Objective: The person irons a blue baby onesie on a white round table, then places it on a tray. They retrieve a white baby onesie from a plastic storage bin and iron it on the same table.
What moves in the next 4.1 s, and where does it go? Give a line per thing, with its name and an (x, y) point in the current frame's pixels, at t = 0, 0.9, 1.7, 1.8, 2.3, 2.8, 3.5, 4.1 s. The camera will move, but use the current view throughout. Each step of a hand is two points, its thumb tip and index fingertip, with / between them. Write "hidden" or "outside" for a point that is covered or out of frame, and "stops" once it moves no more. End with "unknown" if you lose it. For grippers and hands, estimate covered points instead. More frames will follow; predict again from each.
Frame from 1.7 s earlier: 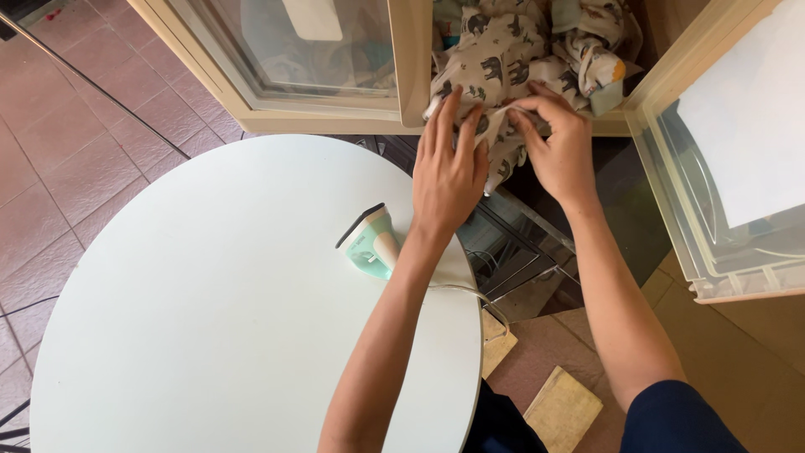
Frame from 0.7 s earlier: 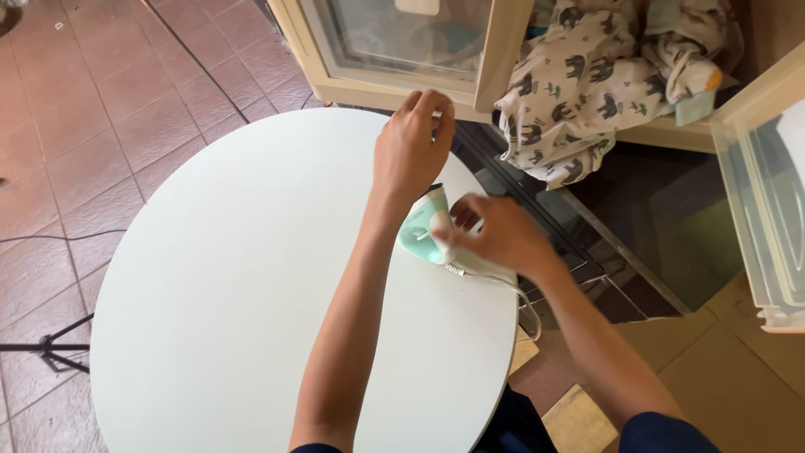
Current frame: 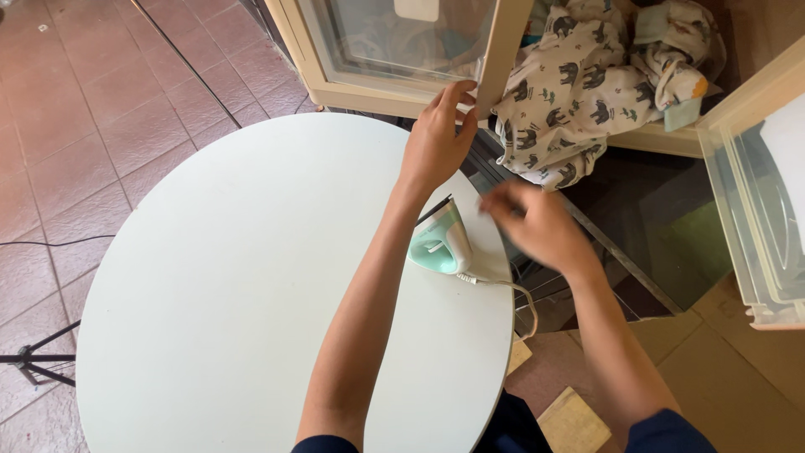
white elephant-print baby onesie: (569, 101) (569, 101) (569, 101) (569, 101) (569, 101) (586, 74) (603, 90) (587, 82)
clear plastic cabinet door with label: (400, 48) (368, 98) (295, 102) (295, 104) (243, 63) stops
white garment with colorful airplane print: (673, 60) (673, 60) (673, 60) (673, 60) (673, 60) (673, 60) (574, 136) (567, 132)
left hand: (476, 111)/(472, 83) (399, 168)/(391, 162) (296, 194)/(284, 174) (294, 194)/(282, 174) (369, 199)/(369, 188) (505, 122)/(500, 118) (531, 137)/(523, 98) (548, 135)/(511, 106)
right hand: (482, 205)/(481, 203) (418, 191)/(414, 158) (325, 223)/(317, 181) (325, 226)/(315, 184) (475, 177)/(470, 162) (519, 138)/(556, 111) (677, 99)/(660, 112) (637, 91)/(645, 60)

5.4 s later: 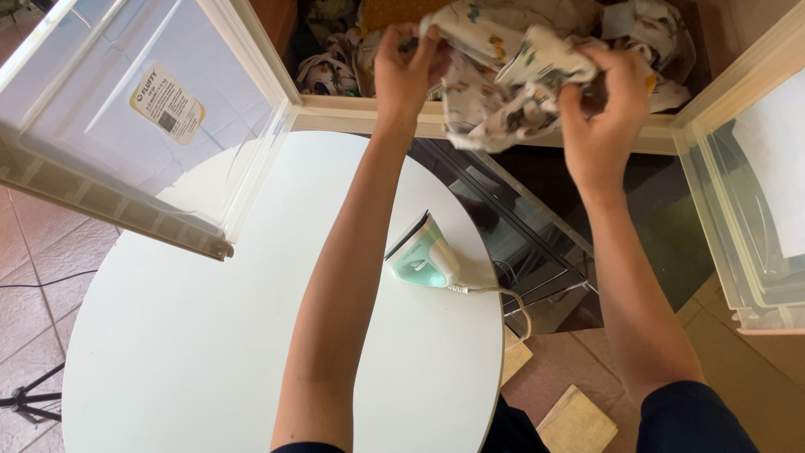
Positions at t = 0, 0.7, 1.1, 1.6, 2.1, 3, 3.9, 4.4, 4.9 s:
white elephant-print baby onesie: (522, 88) (492, 139) (515, 124) (506, 130) (502, 140) (531, 160) (558, 169) (533, 190) (538, 205)
white garment with colorful airplane print: (484, 50) (506, 55) (492, 54) (498, 50) (495, 44) (491, 42) (485, 55) (496, 55) (500, 58)
left hand: (433, 31)/(427, 35) (480, 95)/(468, 65) (496, 132)/(491, 88) (476, 115)/(471, 111) (464, 116)/(490, 78) (494, 114)/(507, 79) (499, 135)/(529, 111) (482, 118)/(526, 84) (527, 141)/(561, 110)
right hand: (572, 76)/(576, 53) (500, 133)/(503, 100) (577, 119)/(625, 76) (558, 80)/(554, 60) (524, 118)/(528, 107) (549, 125)/(585, 90) (612, 111)/(621, 120) (557, 157)/(555, 140) (535, 171)/(578, 130)

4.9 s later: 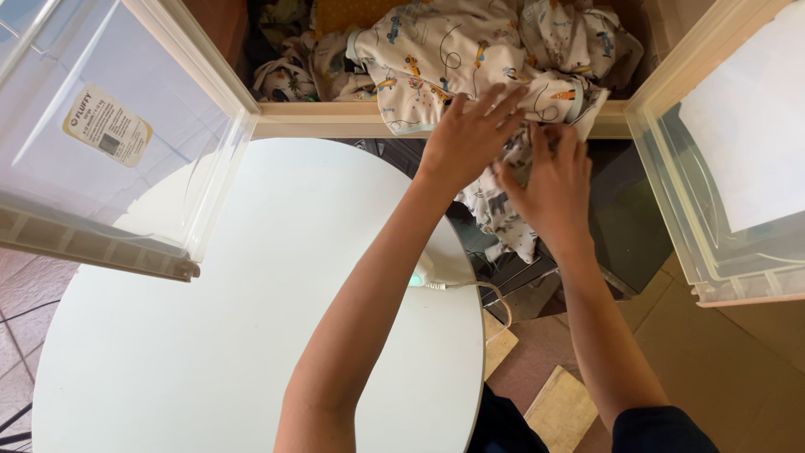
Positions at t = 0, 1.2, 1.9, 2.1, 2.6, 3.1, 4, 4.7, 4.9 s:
white elephant-print baby onesie: (503, 201) (422, 171) (246, 351) (265, 351) (267, 372) (235, 398) stops
clear plastic cabinet door with label: (116, 141) (116, 141) (116, 141) (116, 141) (116, 141) (116, 141) (338, 142) (334, 113) (332, 113)
white garment with colorful airplane print: (459, 60) (442, 90) stops
left hand: (490, 140)/(518, 107) (389, 152)/(401, 124) (260, 343)/(250, 305) (296, 352)/(269, 327) (282, 374)/(267, 356) (229, 270)/(195, 249) (368, 242)/(350, 206) (358, 189)/(363, 151) (362, 185)/(363, 146)
right hand: (499, 168)/(535, 125) (455, 147)/(460, 116) (305, 292)/(280, 267) (328, 318)/(293, 296) (321, 344)/(293, 321) (253, 284)/(230, 249) (360, 200)/(376, 198) (405, 179)/(398, 143) (396, 184)/(394, 137)

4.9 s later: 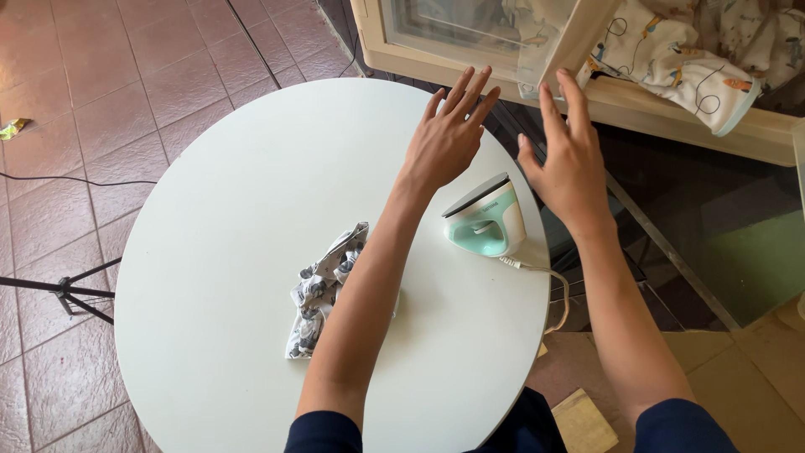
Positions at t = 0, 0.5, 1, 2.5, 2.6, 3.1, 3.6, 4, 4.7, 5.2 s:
white elephant-print baby onesie: (327, 287) (327, 287) (341, 274) (339, 270) (336, 270) (334, 268) (349, 299) (351, 307) (356, 291) (366, 290)
clear plastic cabinet door with label: (484, 40) (485, 80) stops
left hand: (478, 131)/(496, 89) (456, 154)/(462, 130) (361, 277)/(358, 251) (329, 286)/(320, 272) (344, 293)/(337, 280) (345, 296)/(341, 281) (342, 279)/(336, 274) (340, 282)/(335, 275) (337, 282)/(316, 255) (330, 281)/(322, 268)
right hand: (523, 138)/(543, 84) (532, 131)/(539, 94) (385, 267)/(375, 238) (406, 245)/(404, 215) (394, 242)/(383, 224) (380, 255)/(369, 240) (387, 305)/(390, 297) (343, 251)/(339, 225) (373, 220)/(377, 217) (407, 241)/(409, 214)

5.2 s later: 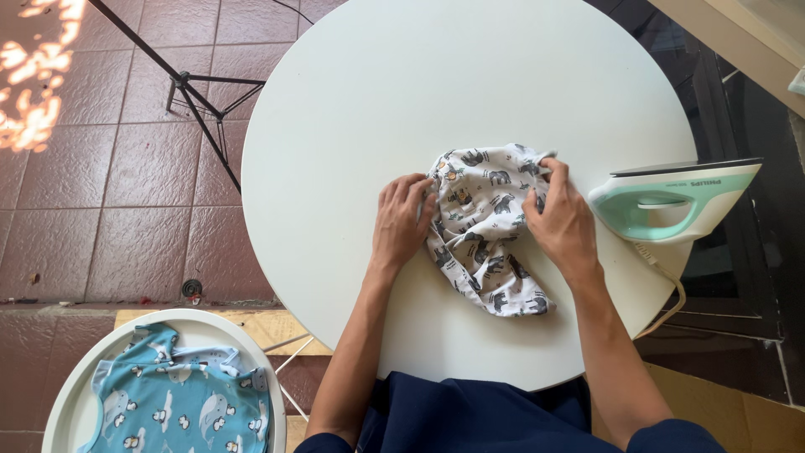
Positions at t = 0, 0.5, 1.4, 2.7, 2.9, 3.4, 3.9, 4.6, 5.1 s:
white elephant-print baby onesie: (485, 224) (477, 234) (489, 243) (468, 241) (463, 243) (470, 240) (455, 184) (442, 184) (435, 153)
left hand: (433, 197)/(429, 181) (435, 227)/(420, 207) (441, 201)/(436, 178) (372, 176)/(388, 169) (369, 185)/(385, 172) (367, 209)/(382, 187) (354, 146)/(378, 117) (454, 278)/(449, 248) (447, 218)/(423, 192)
right hand: (530, 189)/(547, 161) (484, 165)/(481, 145) (500, 178)/(499, 167) (536, 193)/(538, 176) (504, 234)/(517, 214) (561, 238)/(559, 226) (544, 104)/(544, 84) (530, 211)/(533, 188) (496, 193)/(503, 169)

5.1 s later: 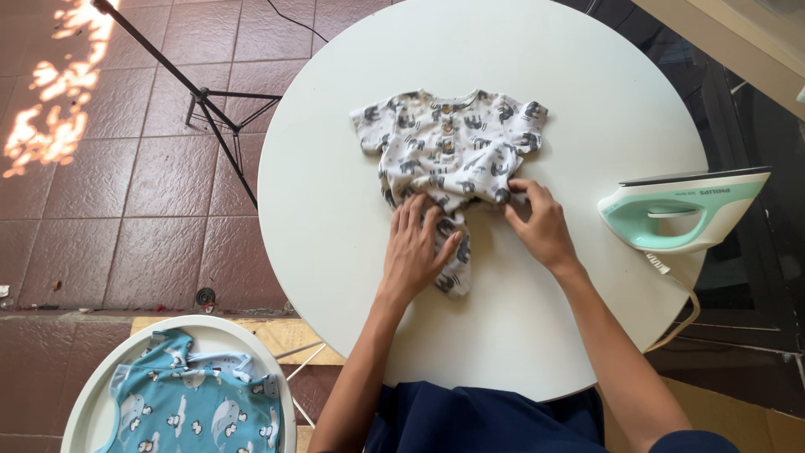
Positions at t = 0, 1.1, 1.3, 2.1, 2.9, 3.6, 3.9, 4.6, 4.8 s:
white elephant-print baby onesie: (447, 170) (450, 156) (452, 160) (455, 171) (463, 164) (463, 169) (461, 170) stops
left hand: (458, 234)/(434, 208) (436, 211)/(445, 185) (444, 209)/(442, 187) (455, 216)/(442, 194) (454, 231)/(457, 199) (457, 226)/(453, 196) (414, 216)/(414, 198) (384, 224)/(383, 205) (420, 267)/(422, 253)
right hand: (507, 209)/(514, 186) (491, 206)/(507, 178) (504, 225)/(519, 203) (500, 217)/(502, 214) (530, 167)/(517, 138) (476, 232)/(491, 177) (478, 234)/(490, 183) (479, 256)/(489, 189) (476, 251)/(482, 204)

